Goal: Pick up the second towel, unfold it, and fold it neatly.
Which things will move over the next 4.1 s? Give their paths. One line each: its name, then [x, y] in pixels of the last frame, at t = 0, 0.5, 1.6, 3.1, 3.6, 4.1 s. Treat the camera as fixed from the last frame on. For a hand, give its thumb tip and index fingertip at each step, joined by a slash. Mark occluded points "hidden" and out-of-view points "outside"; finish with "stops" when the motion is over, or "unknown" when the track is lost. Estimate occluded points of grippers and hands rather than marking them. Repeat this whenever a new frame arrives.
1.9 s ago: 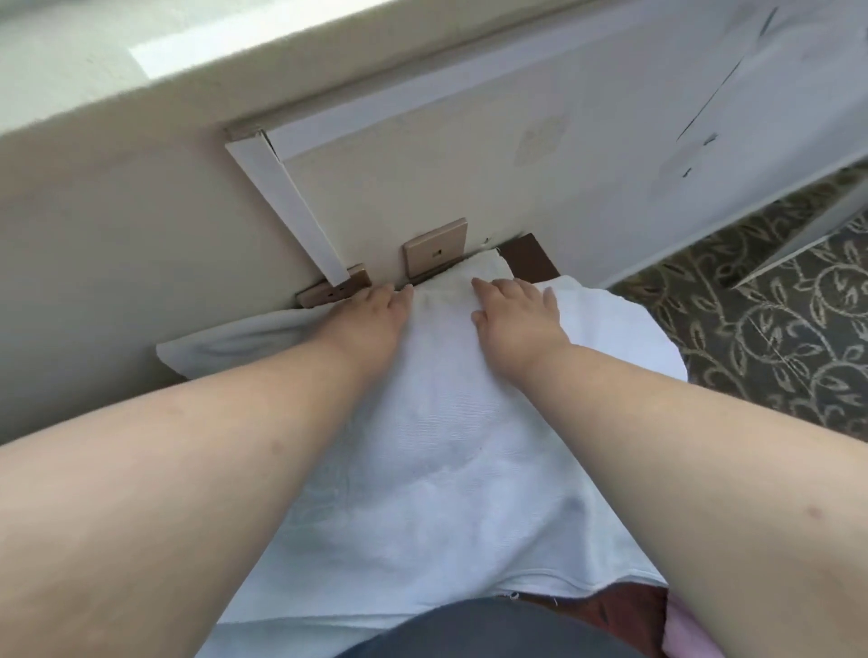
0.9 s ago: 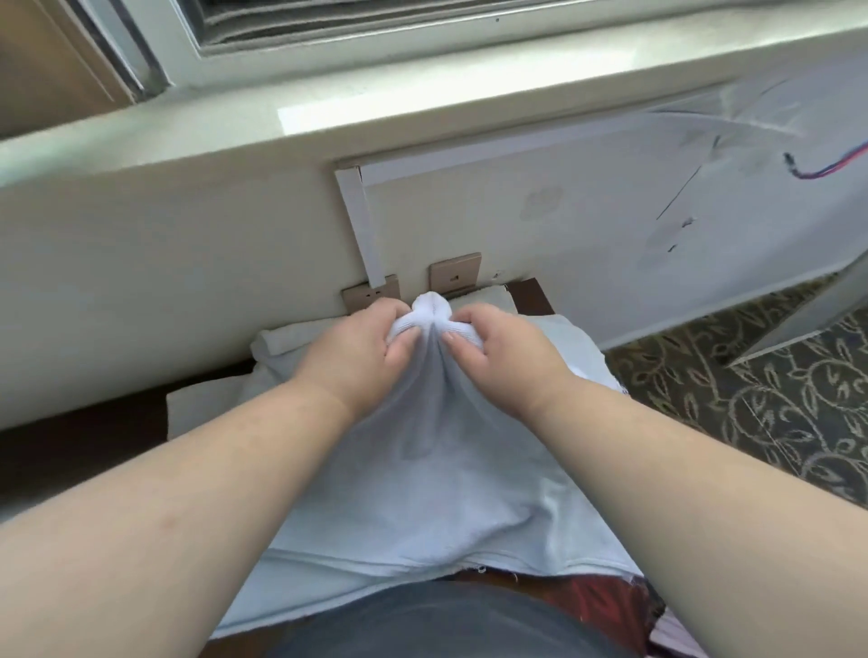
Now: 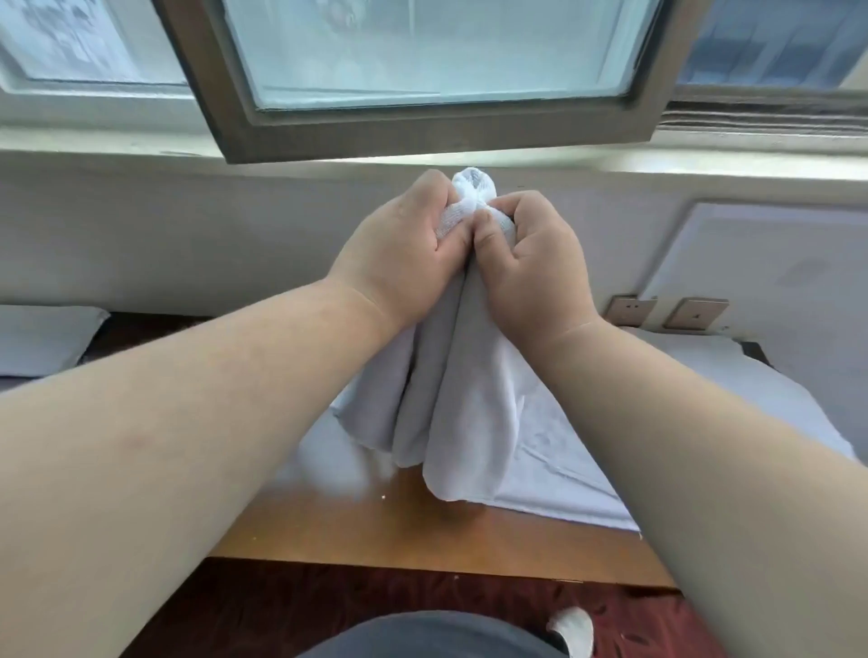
white towel with embossed lettering: [448, 366] [160, 379] [79, 379] [218, 392] [290, 420] [219, 365]
left hand: [475, 216]/[449, 218] [150, 224]/[134, 230] [114, 306]/[127, 295] [311, 300]/[314, 302] [349, 388]/[368, 364] [284, 423]/[310, 395]
right hand: [483, 215]/[484, 219] [157, 223]/[181, 227] [93, 321]/[124, 301] [314, 435]/[312, 445] [325, 491]/[351, 486] [312, 446]/[325, 427]

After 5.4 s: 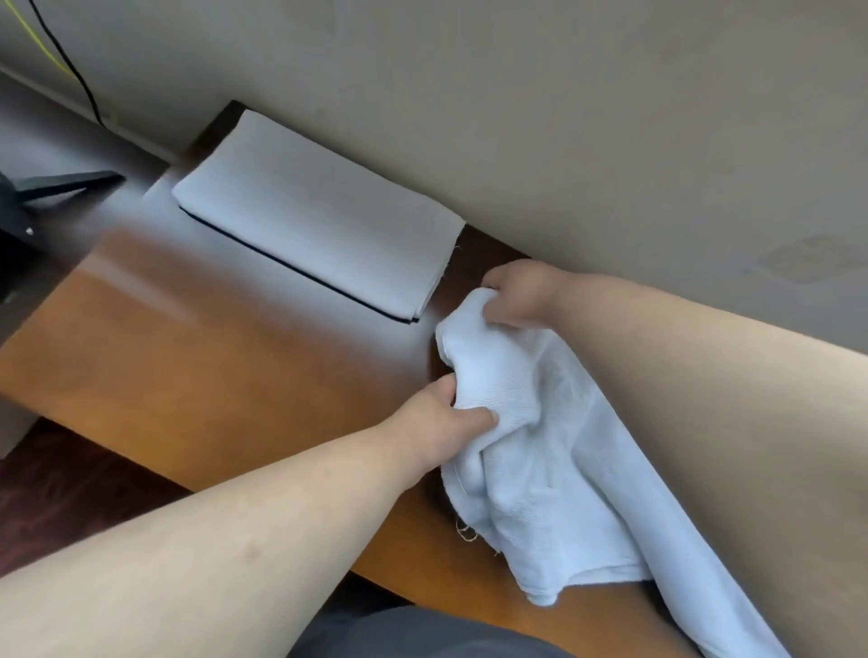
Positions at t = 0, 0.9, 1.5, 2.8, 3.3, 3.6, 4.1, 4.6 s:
white towel with embossed lettering: [576, 475] [541, 445] [518, 442] [678, 473] [725, 487] [735, 443] [726, 571] [771, 602]
left hand: [496, 412]/[491, 390] [429, 384]/[427, 352] [352, 414]/[320, 379] [698, 642]/[709, 616] outside [788, 633]/[756, 617] [827, 457]/[802, 410] outside
right hand: [493, 307]/[490, 308] [486, 221]/[475, 217] [508, 266]/[514, 242] outside outside outside outside outside

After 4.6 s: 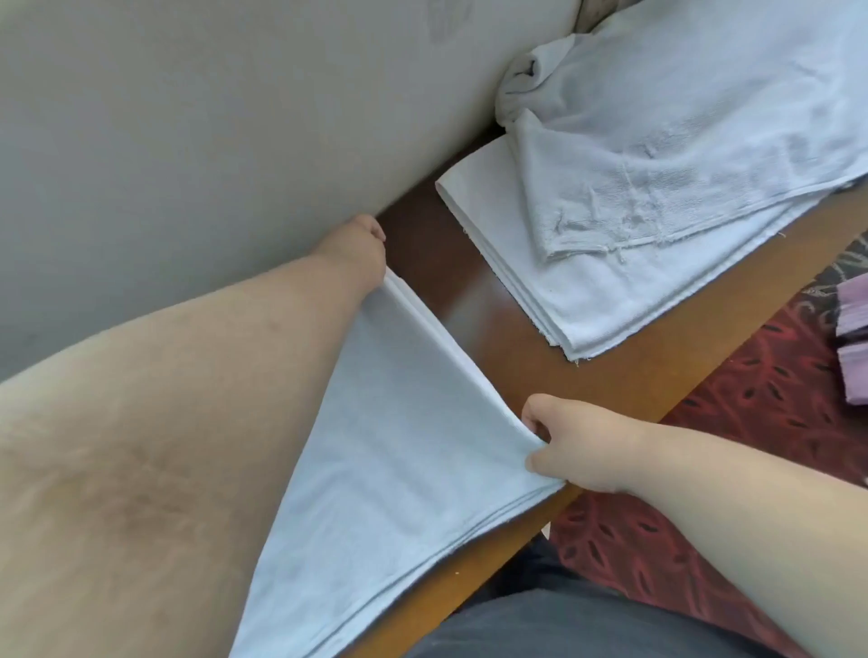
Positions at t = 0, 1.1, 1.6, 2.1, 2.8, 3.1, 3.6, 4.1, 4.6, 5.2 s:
white towel with embossed lettering: [380, 468] [124, 610] [59, 640] [164, 571] [198, 553] [194, 553] [186, 568] [200, 585] [200, 585] [202, 640]
left hand: [367, 245]/[378, 236] outside outside [22, 535]/[42, 496] [162, 616]/[170, 546] [186, 606]/[167, 541] [214, 600]/[219, 539] outside/[168, 654] outside outside
right hand: [530, 456]/[533, 442] outside outside outside [217, 427]/[175, 412] [267, 454]/[243, 409] [293, 528]/[302, 505] [304, 626]/[287, 537] [381, 580]/[336, 513] [415, 576]/[375, 547]

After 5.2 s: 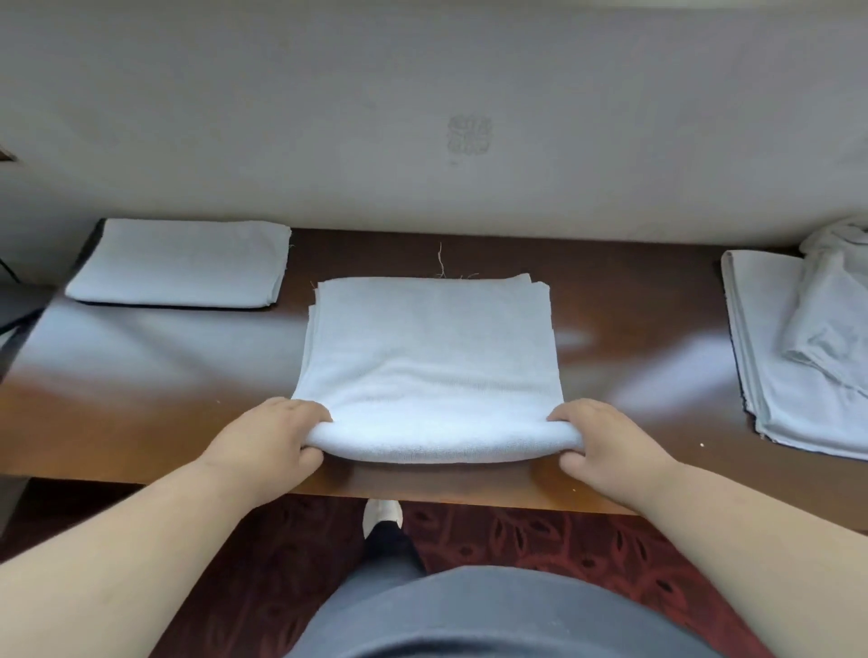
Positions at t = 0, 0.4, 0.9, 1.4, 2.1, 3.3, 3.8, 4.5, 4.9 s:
white towel with embossed lettering: [434, 369] [425, 329] [430, 317] [426, 315] [426, 318] [420, 323] [431, 344] [358, 350] [160, 240]
left hand: [309, 443]/[330, 426] [300, 299]/[276, 285] [332, 256]/[316, 250] [442, 325]/[450, 293] [437, 332]/[443, 297] [347, 300]/[301, 290] [344, 334]/[334, 354] [216, 326]/[221, 351] outside/[8, 232]
right hand: [569, 454]/[546, 418] [562, 305]/[573, 272] [543, 275]/[556, 265] [539, 275]/[554, 271] [532, 319]/[558, 284] [497, 306]/[526, 278] [522, 338]/[527, 348] [483, 302]/[472, 324] [290, 200]/[296, 226]

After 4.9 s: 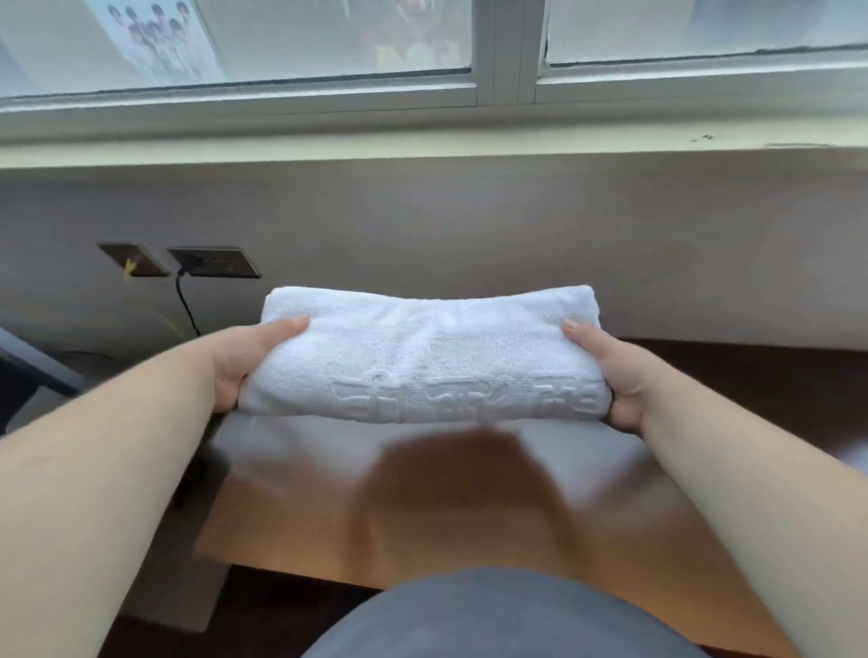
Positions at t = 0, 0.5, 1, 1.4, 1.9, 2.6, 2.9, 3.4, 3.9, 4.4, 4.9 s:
white towel with embossed lettering: [427, 357] [346, 318] [362, 342] [367, 348] [364, 350] [349, 340] [362, 350] [375, 342] stops
left hand: [313, 321]/[314, 350] [269, 286]/[277, 311] [303, 310]/[307, 328] [304, 323]/[297, 337] [298, 322]/[286, 334] [286, 311]/[287, 332] [306, 325]/[305, 344] [316, 311]/[309, 330] [306, 317]/[302, 336] [373, 335]/[378, 314] [362, 346]/[355, 314]
right hand: [559, 328]/[545, 346] [469, 299]/[461, 316] [464, 336]/[461, 347] [464, 337]/[472, 348] [465, 336]/[473, 349] [449, 332]/[454, 350] [462, 340]/[465, 357] [484, 334]/[484, 345] [473, 335]/[475, 348] [409, 335]/[422, 314] [407, 352]/[425, 329]

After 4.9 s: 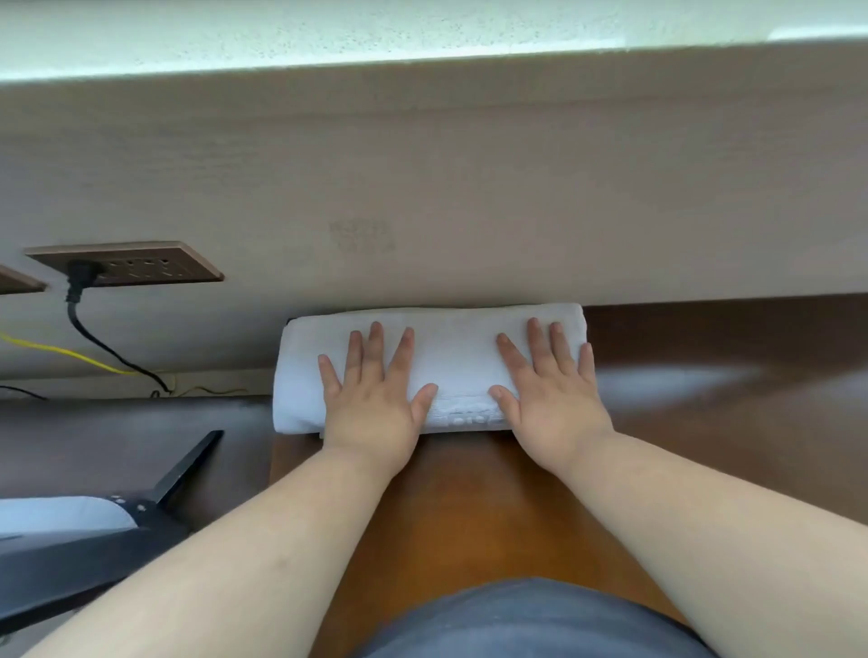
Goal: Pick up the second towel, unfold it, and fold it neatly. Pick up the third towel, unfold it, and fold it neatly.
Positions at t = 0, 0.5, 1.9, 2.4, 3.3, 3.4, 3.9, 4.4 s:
left hand: [426, 379]/[400, 325] [535, 380]/[511, 299] outside outside outside outside outside outside
right hand: [496, 381]/[504, 331] [629, 382]/[659, 308] outside outside outside outside outside outside

